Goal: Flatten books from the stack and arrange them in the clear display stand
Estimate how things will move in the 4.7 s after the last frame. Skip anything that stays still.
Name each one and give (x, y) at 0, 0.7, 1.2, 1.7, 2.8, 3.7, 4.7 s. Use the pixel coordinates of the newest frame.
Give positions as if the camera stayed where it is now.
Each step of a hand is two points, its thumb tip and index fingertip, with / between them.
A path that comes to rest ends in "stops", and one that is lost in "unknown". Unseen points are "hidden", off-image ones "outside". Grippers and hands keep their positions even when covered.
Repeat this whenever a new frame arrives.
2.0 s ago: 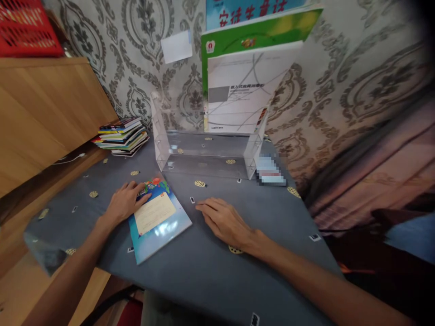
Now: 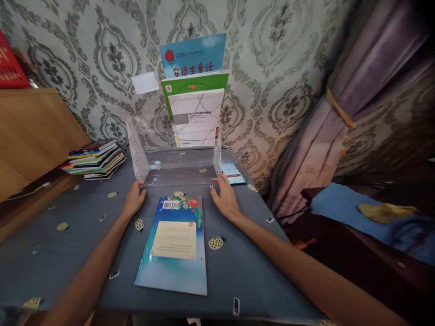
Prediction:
blue children's picture book with orange carp on the cover: (175, 240) (174, 237) (173, 236) (162, 238) (162, 232) (160, 233) (159, 234)
left hand: (144, 189)/(144, 184) (163, 203)/(168, 200) (174, 212)/(172, 206) (180, 211)/(177, 200) (192, 219)/(188, 204) stops
right hand: (213, 188)/(210, 181) (203, 205)/(195, 199) (206, 202)/(197, 195) (209, 204)/(199, 208) (212, 204)/(198, 206) (211, 216)/(199, 214) (211, 215)/(198, 212)

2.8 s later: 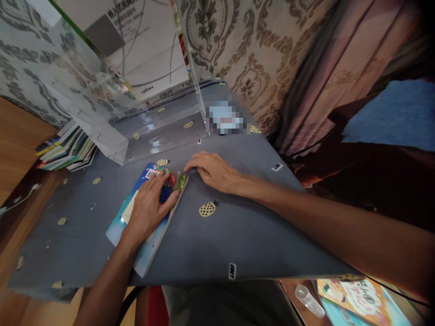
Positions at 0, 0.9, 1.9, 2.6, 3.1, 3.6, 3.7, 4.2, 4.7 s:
right hand: (199, 167)/(182, 174) (201, 181)/(187, 182) (200, 180)/(186, 180) (200, 181)/(185, 179) (200, 181)/(185, 180) (201, 175)/(186, 178) (203, 172)/(186, 175) (203, 176)/(185, 179) (199, 180)/(187, 180)

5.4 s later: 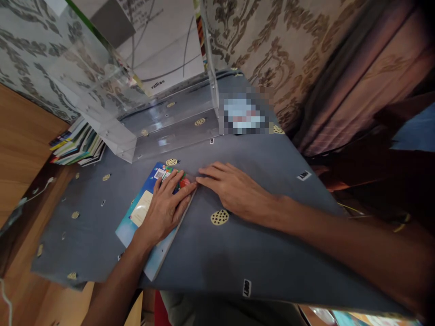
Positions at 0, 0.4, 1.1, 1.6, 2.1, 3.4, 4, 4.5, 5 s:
blue children's picture book with orange carp on the cover: (156, 214) (157, 209) (157, 210) (158, 200) (159, 198) (158, 198) (160, 202) (159, 214) (160, 224)
left hand: (188, 196)/(197, 184) (187, 197)/(197, 185) (145, 214)/(145, 196) (163, 228)/(156, 199) (165, 243)/(170, 217) (170, 253)/(181, 238) (156, 171)/(159, 162) (156, 177)/(161, 166) (157, 195)/(158, 180)
right hand: (213, 187)/(194, 184) (216, 196)/(190, 184) (190, 192)/(182, 173) (183, 171)/(178, 157) (182, 172)/(181, 160) (183, 172)/(179, 162) (193, 162)/(178, 157) (187, 183)/(174, 171) (191, 195)/(178, 181)

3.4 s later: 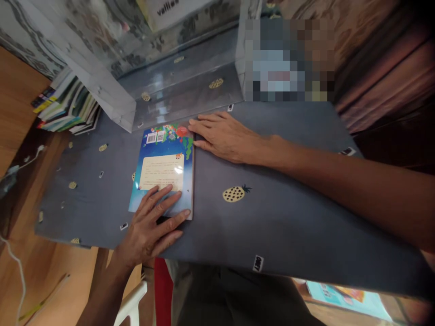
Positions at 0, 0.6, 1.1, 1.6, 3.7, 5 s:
blue children's picture book with orange carp on the cover: (163, 172) (164, 176) (164, 189) (165, 199) (142, 176) (182, 179)
left hand: (176, 228)/(189, 215) (160, 142)/(164, 132) (160, 148)/(166, 137) (161, 169)/(163, 153) (88, 113)/(96, 117) (197, 182)/(220, 171)
right hand: (193, 144)/(187, 133) (205, 133)/(187, 127) (197, 156)/(182, 142) (201, 170)/(187, 154) (205, 202)/(222, 215) (217, 155)/(206, 154)

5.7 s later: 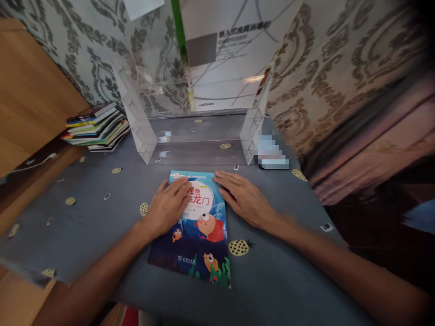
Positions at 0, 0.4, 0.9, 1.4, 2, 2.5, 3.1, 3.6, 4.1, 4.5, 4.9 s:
left hand: (188, 197)/(194, 187) (173, 184)/(178, 174) (168, 181)/(168, 164) (170, 181)/(169, 166) (170, 182)/(176, 172) (213, 197)/(220, 186) (218, 242)/(233, 236) (214, 292)/(237, 282) (192, 294)/(210, 282) (151, 287)/(167, 272) (159, 278)/(165, 271)
right hand: (219, 190)/(211, 181) (215, 191)/(207, 183) (178, 189)/(170, 186) (192, 188)/(185, 183) (226, 181)/(215, 178) (225, 182)/(213, 179) (224, 182)/(213, 179) (224, 183)/(213, 180) (224, 185)/(213, 181) (223, 186)/(213, 181) (207, 210)/(209, 189)

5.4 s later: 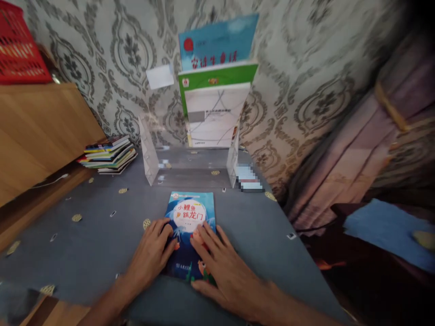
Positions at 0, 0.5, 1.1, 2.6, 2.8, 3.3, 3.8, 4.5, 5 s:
left hand: (174, 237)/(173, 238) (182, 205)/(183, 202) (182, 199)/(183, 196) (178, 200)/(179, 195) (178, 196)/(178, 193) (177, 194)/(181, 193) (177, 194)/(180, 192) (178, 193)/(184, 192) (178, 194)/(185, 194)
right hand: (192, 286)/(189, 241) (195, 215)/(200, 200) (195, 210)/(202, 195) (192, 212)/(200, 194) (193, 211)/(201, 194) (193, 211)/(201, 193) (200, 198)/(202, 189) (216, 186)/(217, 194) (219, 183)/(219, 193)

